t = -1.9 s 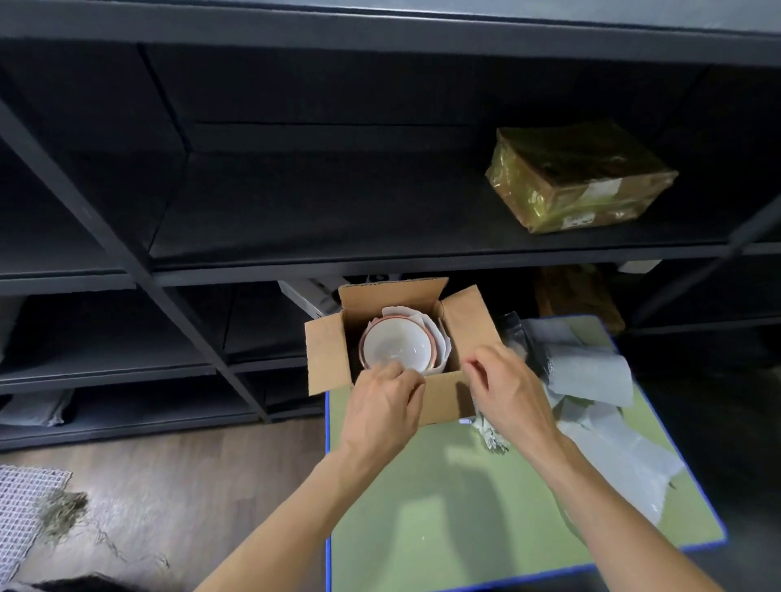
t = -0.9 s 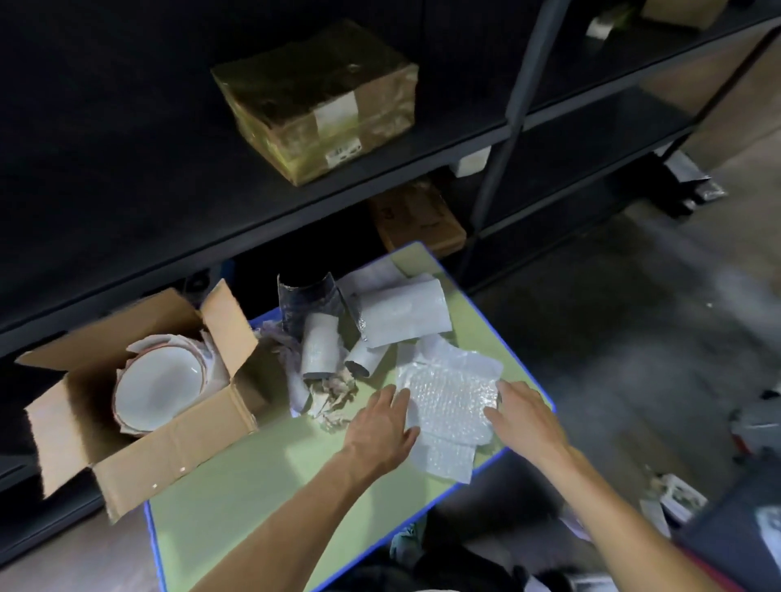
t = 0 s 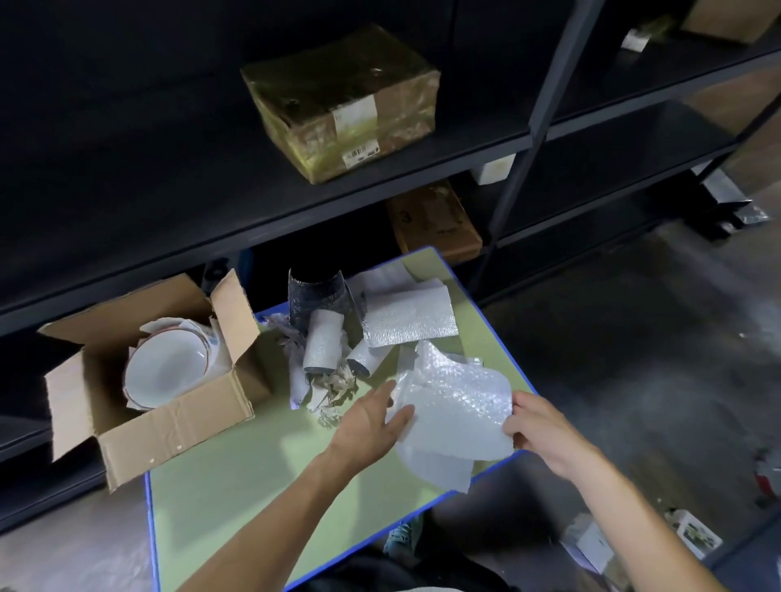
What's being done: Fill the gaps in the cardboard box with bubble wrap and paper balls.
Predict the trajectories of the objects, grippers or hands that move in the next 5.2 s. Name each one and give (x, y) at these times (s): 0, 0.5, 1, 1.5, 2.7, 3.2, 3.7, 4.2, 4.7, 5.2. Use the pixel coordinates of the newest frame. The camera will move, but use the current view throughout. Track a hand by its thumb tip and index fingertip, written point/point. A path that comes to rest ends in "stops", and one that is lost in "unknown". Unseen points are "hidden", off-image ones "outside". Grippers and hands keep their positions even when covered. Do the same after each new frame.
white bubble wrap sheet: (454, 405) (379, 415) (177, 427) outside (53, 368) (49, 353) (55, 353) (79, 352) (84, 355) (77, 354)
left hand: (411, 406)/(393, 379) (345, 378)/(338, 396) (123, 395)/(103, 441) outside (20, 340)/(4, 346) (15, 332)/(3, 346) (20, 340)/(5, 347) (73, 358)/(71, 369) (51, 350)/(53, 343) (78, 345)/(69, 361)
right hand: (512, 434)/(499, 422) (428, 417)/(419, 399) (240, 409)/(231, 390) (144, 406)/(131, 393) (84, 413)/(92, 409) (81, 408)/(93, 412) (98, 428)/(120, 427) (115, 415)/(124, 387) (135, 401)/(134, 380) (61, 433)/(105, 419)

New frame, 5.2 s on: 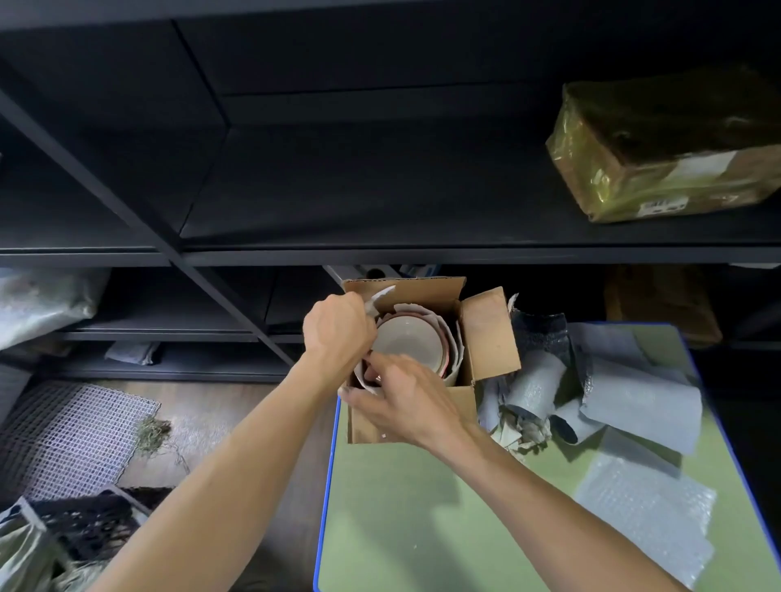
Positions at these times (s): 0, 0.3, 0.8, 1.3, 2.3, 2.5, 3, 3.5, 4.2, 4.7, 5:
white bubble wrap sheet: (371, 320) (366, 345) (361, 347) (365, 349) (374, 345) (375, 344) (366, 339) (368, 331) stops
left hand: (359, 306)/(350, 317) (363, 296)/(351, 312) (352, 294)/(352, 301) (368, 300)/(361, 306) (367, 311)/(372, 318) (369, 311)/(375, 312) (385, 299)/(365, 315) (383, 306)/(373, 314) (416, 394)/(421, 393) (559, 510)/(567, 485) (604, 538)/(604, 487)
right hand: (346, 385)/(371, 386) (376, 366)/(376, 370) (363, 352)/(369, 369) (372, 359)/(371, 349) (382, 385)/(380, 384) (386, 384)/(382, 381) (371, 380)/(376, 384) (378, 367)/(384, 373) (456, 426)/(454, 415) (601, 527)/(614, 489) (676, 575)/(713, 534)

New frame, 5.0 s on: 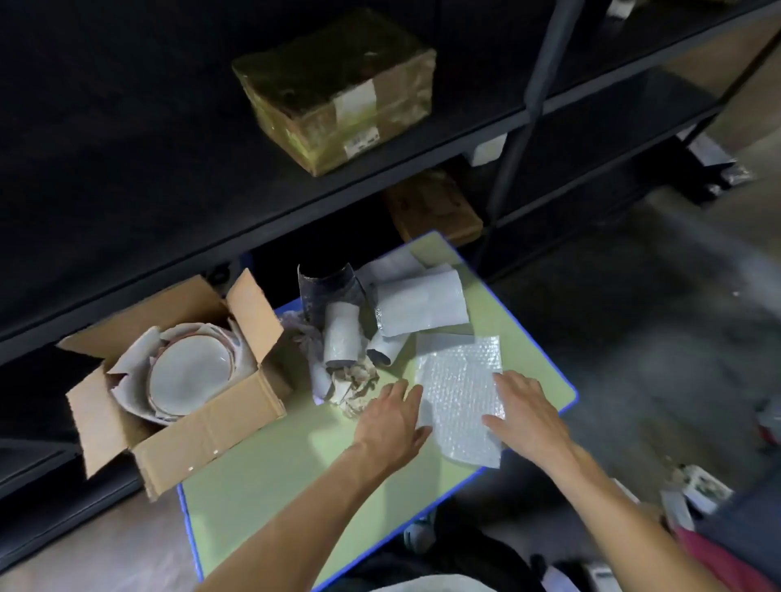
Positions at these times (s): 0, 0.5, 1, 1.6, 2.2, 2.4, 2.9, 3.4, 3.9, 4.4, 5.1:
white bubble wrap sheet: (461, 403) (460, 400) (443, 407) (274, 429) (173, 455) (145, 437) outside (85, 396) (98, 409) (98, 411) (139, 402)
left hand: (428, 421)/(417, 382) (437, 429)/(427, 383) (409, 399)/(386, 346) (219, 415)/(220, 416) (96, 465)/(96, 463) (63, 453)/(59, 453) (17, 436)/outside (105, 441)/(67, 399) (70, 438)/(71, 415) (68, 374)/(69, 371) (112, 385)/(115, 378)
right hand: (484, 413)/(496, 368) (483, 409)/(491, 365) (476, 373)/(459, 369) (285, 388)/(266, 377) (191, 433)/(200, 432) (175, 396)/(166, 401) outside (39, 344)/(32, 377) (57, 362)/(46, 403) (88, 388)/(81, 387) (171, 414)/(165, 424)

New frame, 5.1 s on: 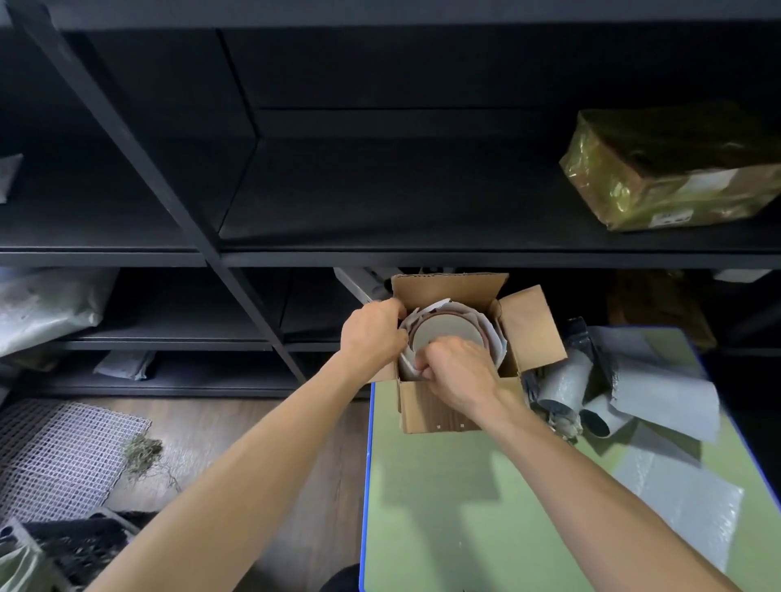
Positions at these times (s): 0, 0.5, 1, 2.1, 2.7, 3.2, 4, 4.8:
white bubble wrap sheet: (409, 348) (409, 350) (408, 352) (413, 349) (406, 333) stops
left hand: (400, 324)/(400, 320) (425, 311)/(427, 303) (419, 315)/(416, 316) (416, 298)/(409, 301) (413, 341)/(398, 342) (407, 344)/(395, 353) (420, 354)/(402, 384) (603, 475)/(591, 470)
right hand: (438, 373)/(428, 377) (430, 359)/(428, 362) (426, 357)/(420, 361) (453, 367)/(439, 369) (465, 372)/(451, 371) (463, 363)/(444, 362) (494, 383)/(483, 383) (627, 475)/(615, 456)

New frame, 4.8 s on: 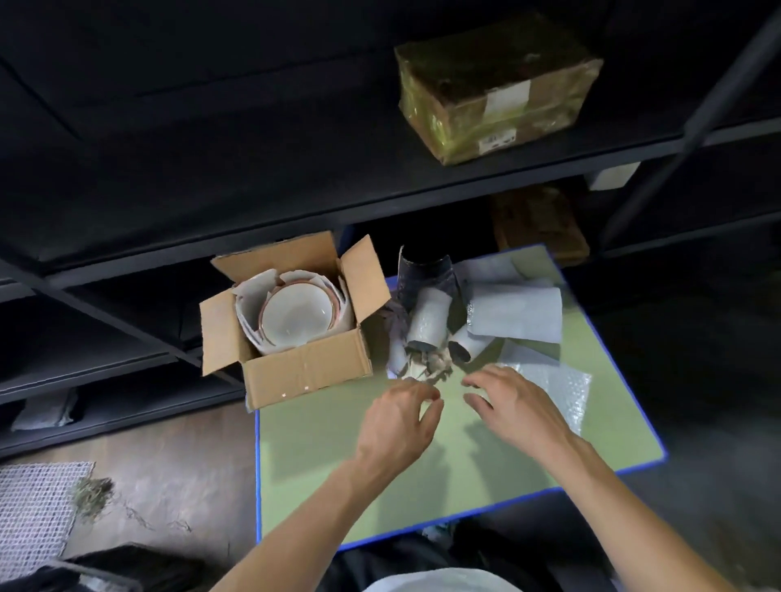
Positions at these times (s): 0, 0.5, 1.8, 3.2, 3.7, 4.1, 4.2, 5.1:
curled foil-backed bubble wrap sheet: (515, 312) (515, 312) (513, 322) (502, 376) (501, 385) (491, 390) (486, 384) (435, 374)
left hand: (439, 398)/(437, 397) (500, 398)/(494, 372) (478, 319)/(477, 282) (490, 359)/(491, 347) (510, 372)/(493, 358) (487, 377)/(481, 356) (476, 378)/(474, 358) (424, 383)/(412, 371)
right hand: (466, 392)/(462, 378) (555, 414)/(552, 389) (548, 338)/(549, 299) (516, 351)/(532, 355) (517, 362)/(500, 360) (506, 377)/(513, 373) (506, 377)/(509, 371) (458, 376)/(453, 364)

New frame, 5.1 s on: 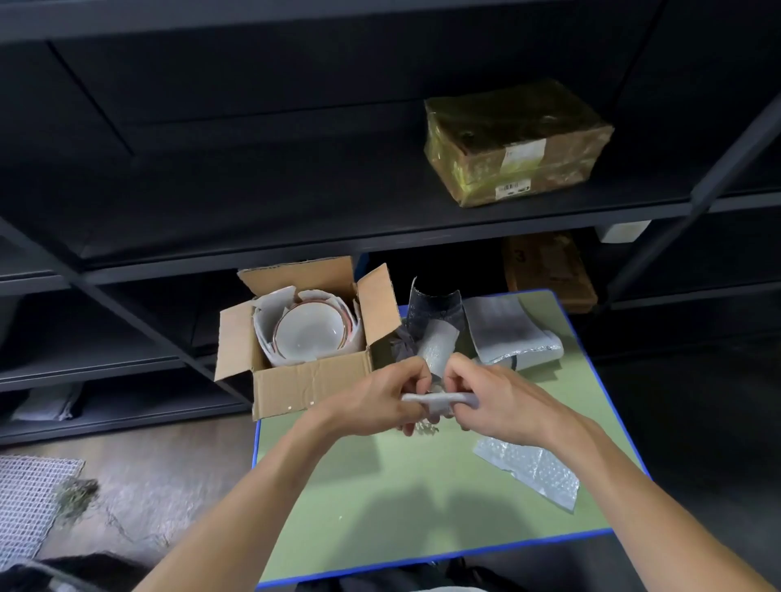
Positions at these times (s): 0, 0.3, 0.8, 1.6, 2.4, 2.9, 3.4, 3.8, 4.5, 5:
curled foil-backed bubble wrap sheet: (439, 402) (391, 396) (298, 382) (279, 388) (304, 377) (304, 371) (340, 322) (339, 307) (322, 309) (329, 308)
left hand: (428, 409)/(418, 395) (394, 399)/(378, 393) (298, 385)/(295, 369) (271, 375)/(282, 378) (293, 378)/(290, 378) (288, 371)/(276, 363) (288, 329)/(294, 321) (274, 321)/(262, 303) (269, 325)/(246, 310) (253, 317)/(257, 322)
right hand: (462, 405)/(458, 393) (402, 407)/(409, 387) (305, 386)/(299, 369) (277, 387)/(285, 401) (280, 396)/(301, 358) (308, 370)/(296, 348) (345, 327)/(341, 309) (343, 312)/(339, 291) (329, 313)/(322, 290) (333, 310)/(330, 286)

